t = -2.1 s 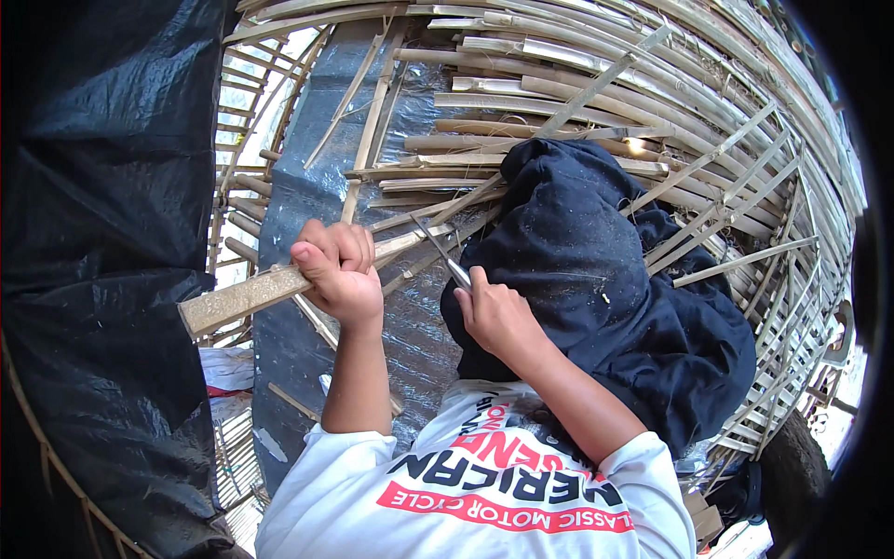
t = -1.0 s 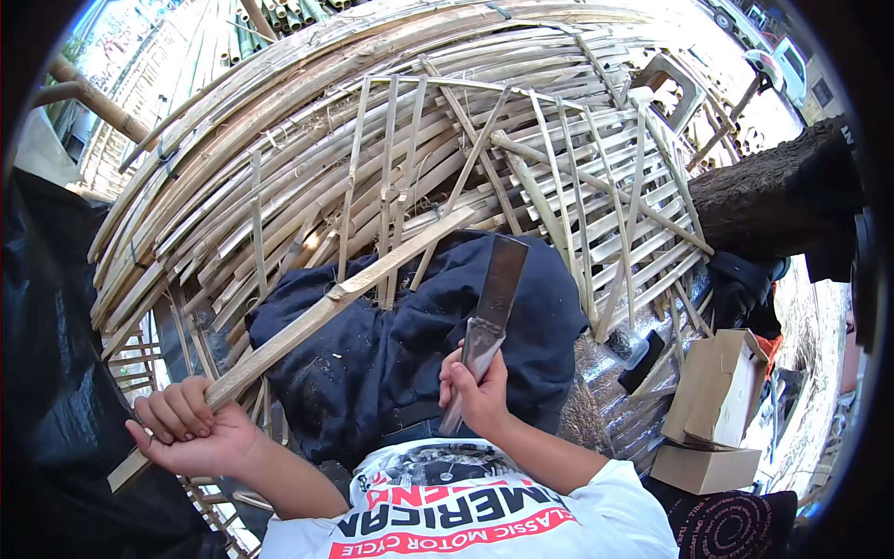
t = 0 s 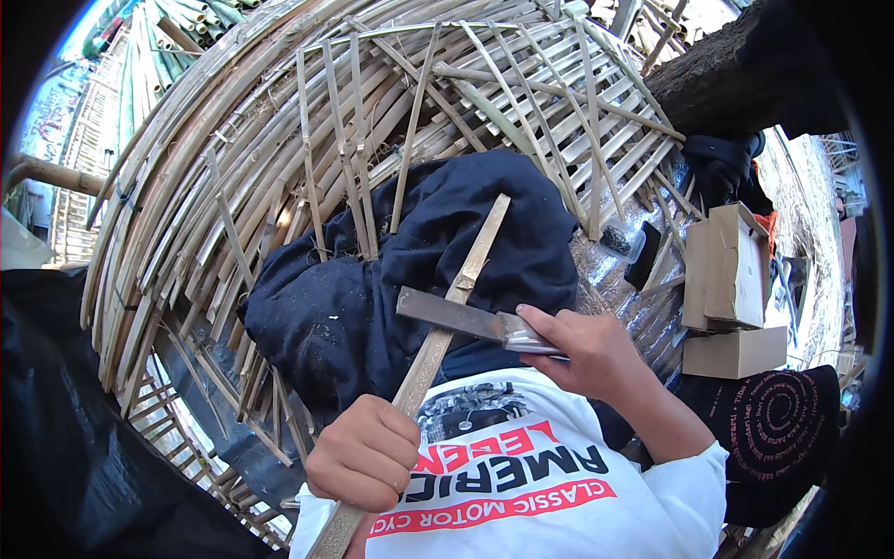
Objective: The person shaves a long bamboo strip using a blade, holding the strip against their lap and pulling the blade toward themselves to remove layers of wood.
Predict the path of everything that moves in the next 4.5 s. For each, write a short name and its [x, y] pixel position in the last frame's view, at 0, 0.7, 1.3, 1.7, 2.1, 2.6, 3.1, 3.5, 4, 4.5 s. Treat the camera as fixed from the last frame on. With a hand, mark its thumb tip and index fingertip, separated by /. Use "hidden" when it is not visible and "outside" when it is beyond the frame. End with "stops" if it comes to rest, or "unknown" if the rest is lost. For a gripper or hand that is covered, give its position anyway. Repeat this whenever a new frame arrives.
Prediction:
short bamboo strip: [433, 351] [426, 354] [446, 324] [437, 329] [441, 322] [445, 321] [439, 317] [424, 302] [430, 303] [438, 311]
metal-handled knife: [500, 328] [514, 296] [516, 284] [503, 320] [515, 282] [530, 270] [522, 263] [503, 268] [494, 264] [507, 264]
left hand: outside/[388, 494] outside/[397, 477] outside/[423, 478] [429, 495]/[411, 476] [438, 474]/[428, 470] [436, 524]/[425, 472] [435, 538]/[411, 457] [414, 495]/[401, 434] [453, 498]/[420, 439] [454, 487]/[416, 450]
right hand: [530, 353]/[529, 303] [546, 319]/[539, 287] [547, 299]/[539, 262] [543, 340]/[535, 302] [550, 311]/[543, 275] [556, 286]/[554, 256] [552, 285]/[548, 257] [544, 288]/[548, 260] [531, 281]/[530, 249] [542, 284]/[539, 251]

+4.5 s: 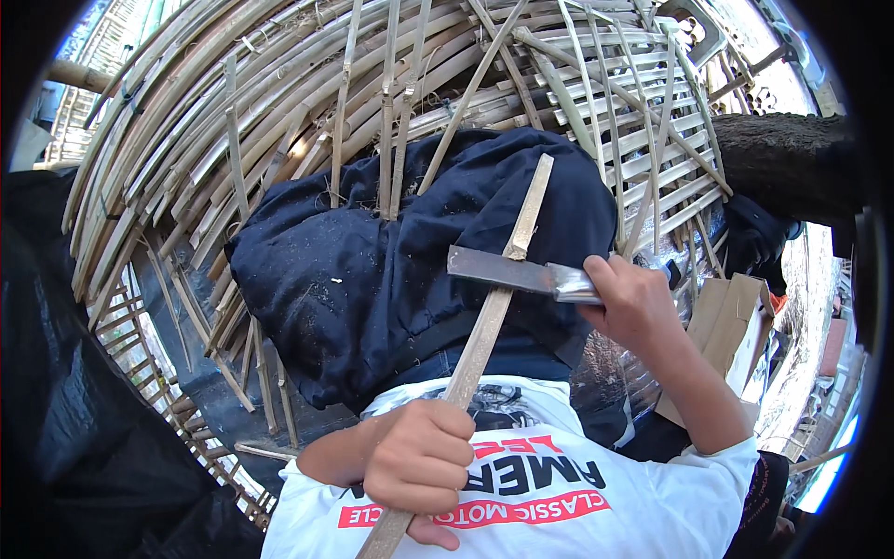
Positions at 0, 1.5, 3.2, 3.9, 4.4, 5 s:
short bamboo strip: [483, 335] [499, 303] [508, 311] [365, 290] [368, 337] [421, 348]
metal-handled knife: [550, 281] [547, 251] [533, 274] [484, 248] [497, 251] [545, 329]
left hand: [468, 538]/[425, 485] [499, 463]/[460, 443] [514, 477]/[474, 447] [205, 484]/[252, 446] [198, 467]/[256, 437] [293, 546]/[316, 492]
right hand: [578, 311]/[590, 281] [582, 284]/[595, 251] [596, 294]/[597, 272] [472, 301]/[485, 287] [508, 305]/[487, 301] [583, 373]/[578, 314]

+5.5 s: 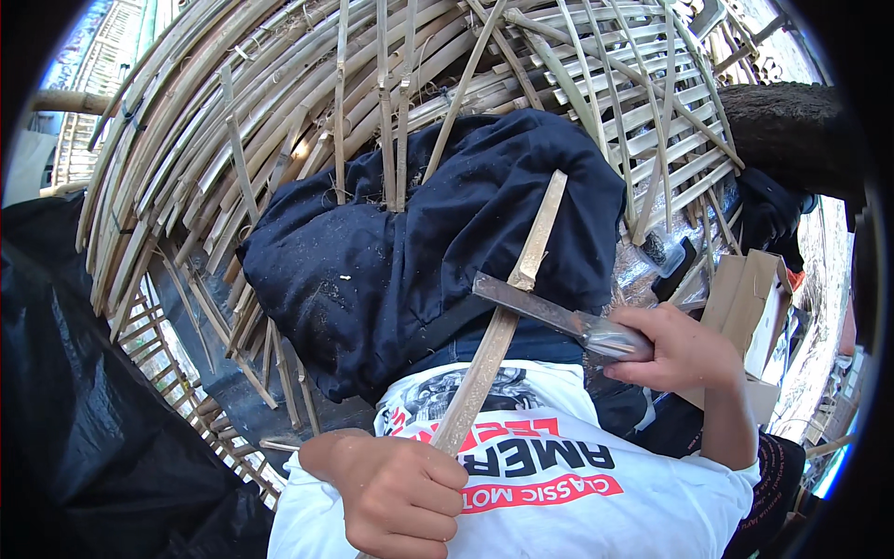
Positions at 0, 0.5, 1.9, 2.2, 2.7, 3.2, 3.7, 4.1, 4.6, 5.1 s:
short bamboo strip: [492, 351] [502, 347] [497, 323] [472, 308] [489, 338] [479, 336] [481, 317] [468, 320] [441, 316] [447, 323]
metal-handled knife: [581, 327] [573, 327] [535, 323] [532, 311] [527, 326] [520, 319] [512, 303] [507, 300] [500, 292] [521, 296]
left hand: outside/[405, 534] outside/[425, 533] [437, 552]/[406, 518] outside/[354, 512] outside/[389, 523] [430, 547]/[397, 511] [451, 531]/[413, 489] [446, 503]/[416, 479] [411, 486]/[375, 453] [408, 503]/[379, 470]
right hand: [614, 375]/[610, 343] [598, 343]/[607, 328] [516, 368]/[538, 364] [511, 361]/[523, 357] [508, 380]/[529, 372] [499, 349]/[513, 351] [496, 322]/[507, 325] [495, 319]/[506, 324] [492, 316]/[505, 323] [527, 321]/[534, 312]

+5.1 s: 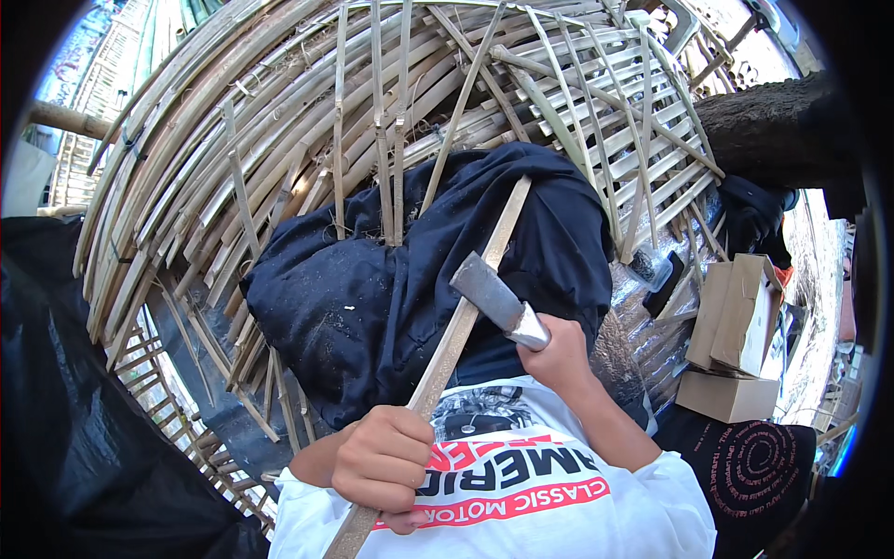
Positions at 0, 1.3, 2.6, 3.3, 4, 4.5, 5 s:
short bamboo strip: [453, 342] [476, 331] [415, 379] [363, 356] [371, 249] [472, 252] [491, 245]
metal-handled knife: [517, 319] [527, 310] [509, 289] [512, 200] [555, 162] [608, 137] [614, 135]
left hand: [426, 514]/[394, 486] [470, 493]/[429, 477] [414, 470]/[410, 460] outside/[355, 513] [190, 475]/[240, 453] [412, 348]/[354, 286] [445, 404]/[453, 399]
right hand: [524, 342]/[530, 333] [537, 325]/[544, 319] [527, 309]/[535, 307] [550, 216]/[556, 223] [508, 202]/[516, 218] [541, 152]/[545, 157] [532, 160]/[543, 164]

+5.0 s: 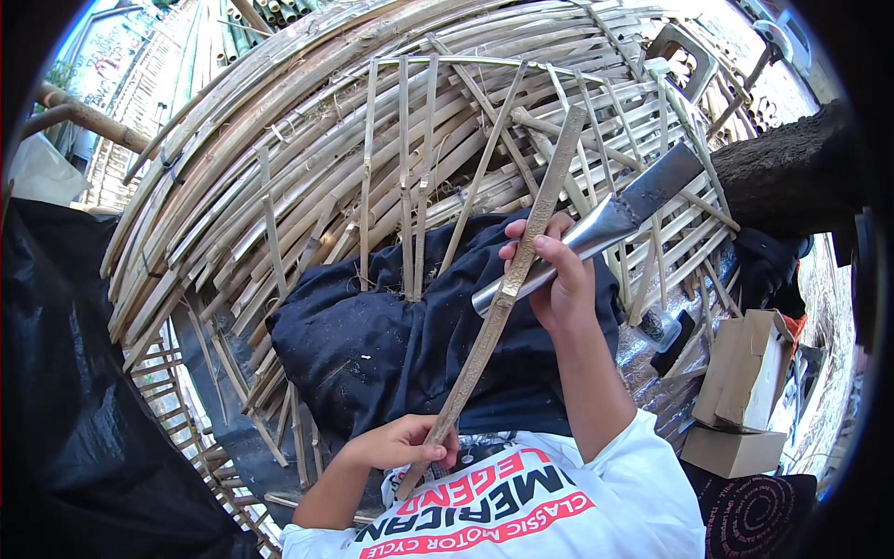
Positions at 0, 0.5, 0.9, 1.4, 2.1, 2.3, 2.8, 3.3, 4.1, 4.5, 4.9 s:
short bamboo strip: [497, 316] [440, 255] [450, 237] [458, 240] [429, 300] [421, 288] [414, 279] [382, 278] [391, 308] [389, 308] [394, 317]
metal-handled knife: [617, 215] [546, 224] [500, 238] [639, 176] [555, 133] [538, 188] [465, 248] [563, 181] [439, 259] [427, 273] [433, 297]
left hand: [444, 451]/[454, 447] [387, 406]/[390, 427] [399, 401]/[405, 422] [404, 406]/[410, 425] [365, 431]/[361, 440] [375, 406]/[371, 418] [377, 407]/[376, 414] [355, 403]/[356, 421] [353, 415]/[351, 430] stops
right hand: [538, 240]/[550, 242] [517, 262]/[537, 274] [531, 241]/[538, 225] [623, 201]/[635, 202] [567, 161]/[573, 160] [536, 217]/[549, 206] [501, 248]/[503, 231] [571, 219]/[587, 209] [453, 278]/[462, 275] [444, 283]/[454, 280] [442, 320]/[454, 309]

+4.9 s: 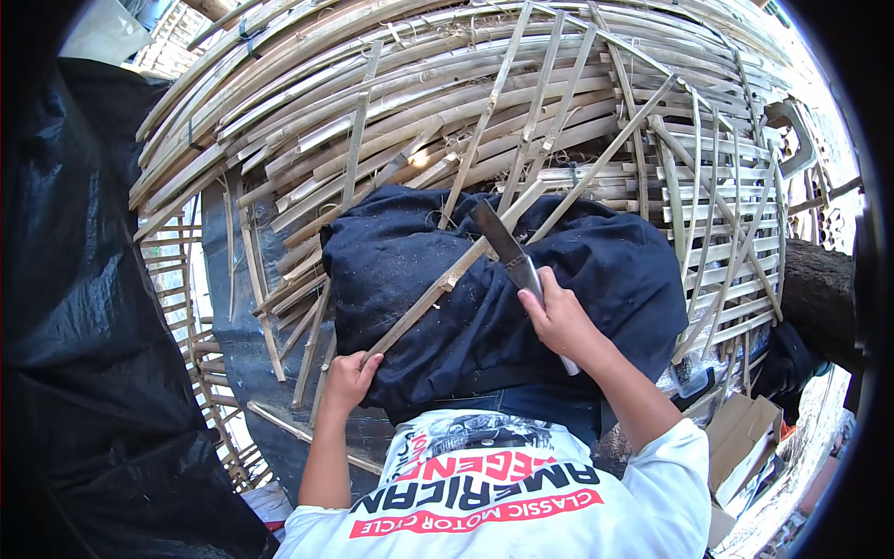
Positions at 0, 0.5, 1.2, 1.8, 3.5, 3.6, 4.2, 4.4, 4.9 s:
short bamboo strip: [460, 268] [448, 268] [447, 252] [458, 260] [438, 244] [442, 244] [438, 246] [431, 246] [427, 241]
metal-handled knife: [520, 266] [532, 235] [523, 246] [531, 246] [487, 264] [483, 270] [468, 285] [467, 285] [472, 279]
right hand: [523, 294]/[535, 286] [518, 277]/[528, 270] [522, 273]/[527, 272] [538, 267]/[543, 264] [497, 284]/[513, 269] [490, 284]/[502, 275] [471, 307]/[480, 308] [474, 299]/[471, 307] [477, 292]/[486, 301]

